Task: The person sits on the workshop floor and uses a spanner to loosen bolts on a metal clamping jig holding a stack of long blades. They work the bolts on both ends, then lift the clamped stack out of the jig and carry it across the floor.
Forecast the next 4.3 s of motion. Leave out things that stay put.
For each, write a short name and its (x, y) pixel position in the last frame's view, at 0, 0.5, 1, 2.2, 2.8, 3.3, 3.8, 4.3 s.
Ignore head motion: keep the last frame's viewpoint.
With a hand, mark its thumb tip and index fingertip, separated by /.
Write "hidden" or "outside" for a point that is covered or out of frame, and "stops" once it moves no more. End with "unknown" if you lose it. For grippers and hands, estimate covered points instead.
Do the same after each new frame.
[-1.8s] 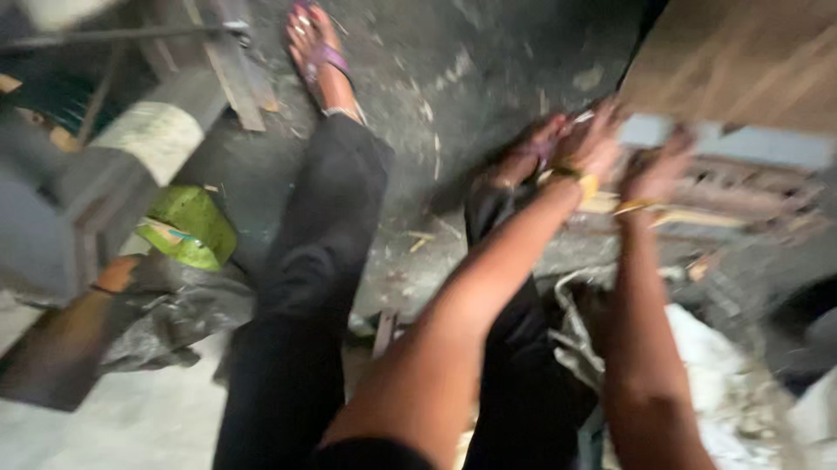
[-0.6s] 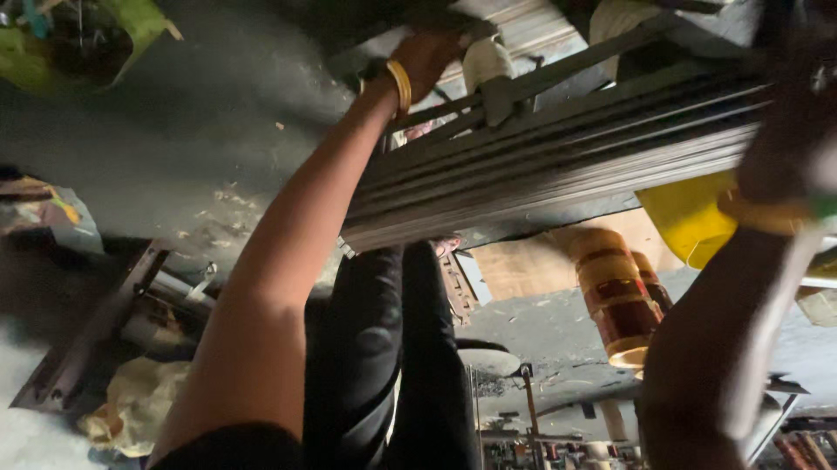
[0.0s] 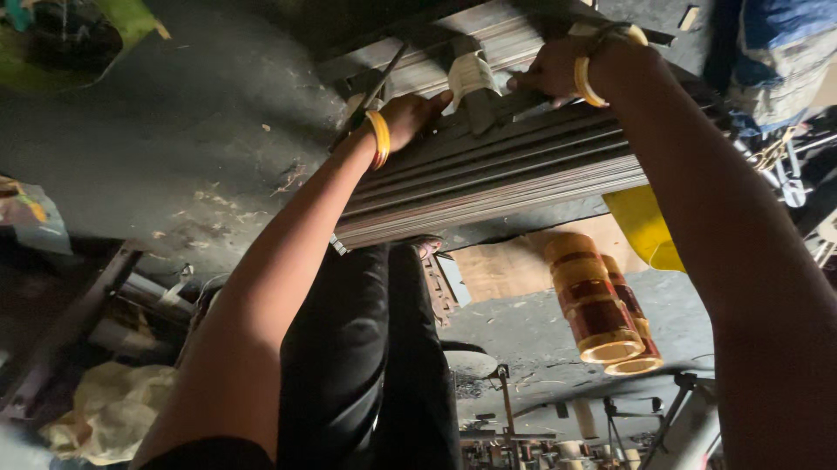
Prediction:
stack of long grey metal blades: (523, 170) (523, 170) (523, 170) (528, 175) (522, 171) (524, 171) (518, 174) (503, 166)
left hand: (454, 89)/(433, 131) (464, 125)/(449, 136) (459, 167)/(436, 142) (449, 198)/(448, 125) (452, 183)/(451, 121) (454, 184)/(448, 108) (465, 179)/(427, 143) (424, 199)/(404, 141)
right hand: (512, 80)/(542, 82) (530, 92)/(549, 91) (530, 93)/(554, 97) (536, 179)/(543, 116) (536, 176)/(537, 107) (542, 169)/(552, 115) (536, 166)/(549, 114) (538, 146)/(536, 107)

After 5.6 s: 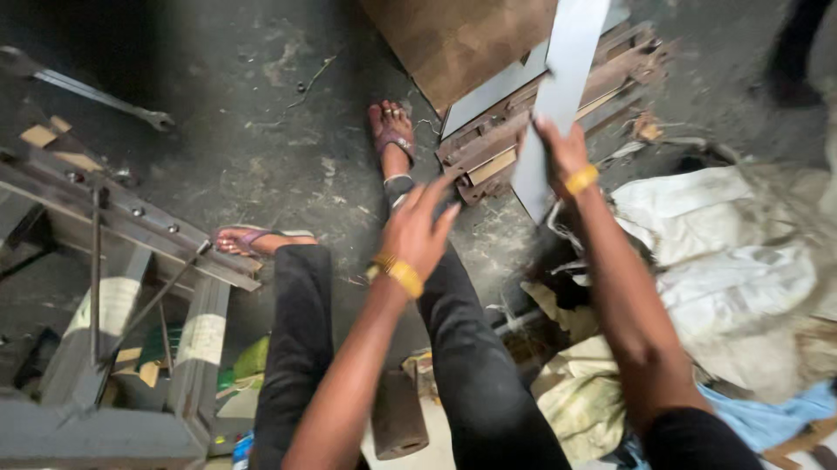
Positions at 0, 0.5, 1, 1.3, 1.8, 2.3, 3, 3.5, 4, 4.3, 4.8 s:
stack of long grey metal blades: (79, 437) (79, 437) (79, 437) (79, 437) (79, 437) (79, 437) (4, 412) (16, 437) (210, 385) (343, 376) (492, 270)
single flat grey metal blade: (565, 85) (502, 69) (453, 57) (460, 38) (468, 23) (450, 44) stops
left hand: (452, 210)/(446, 178) (379, 269)/(374, 247) (383, 258)/(380, 236) (390, 245)/(383, 225) (363, 248)/(350, 226) (112, 392)/(153, 352) (148, 337)/(192, 289) (159, 352)/(192, 301) (276, 391)/(270, 363) (308, 400)/(324, 375) (442, 358)/(439, 292)

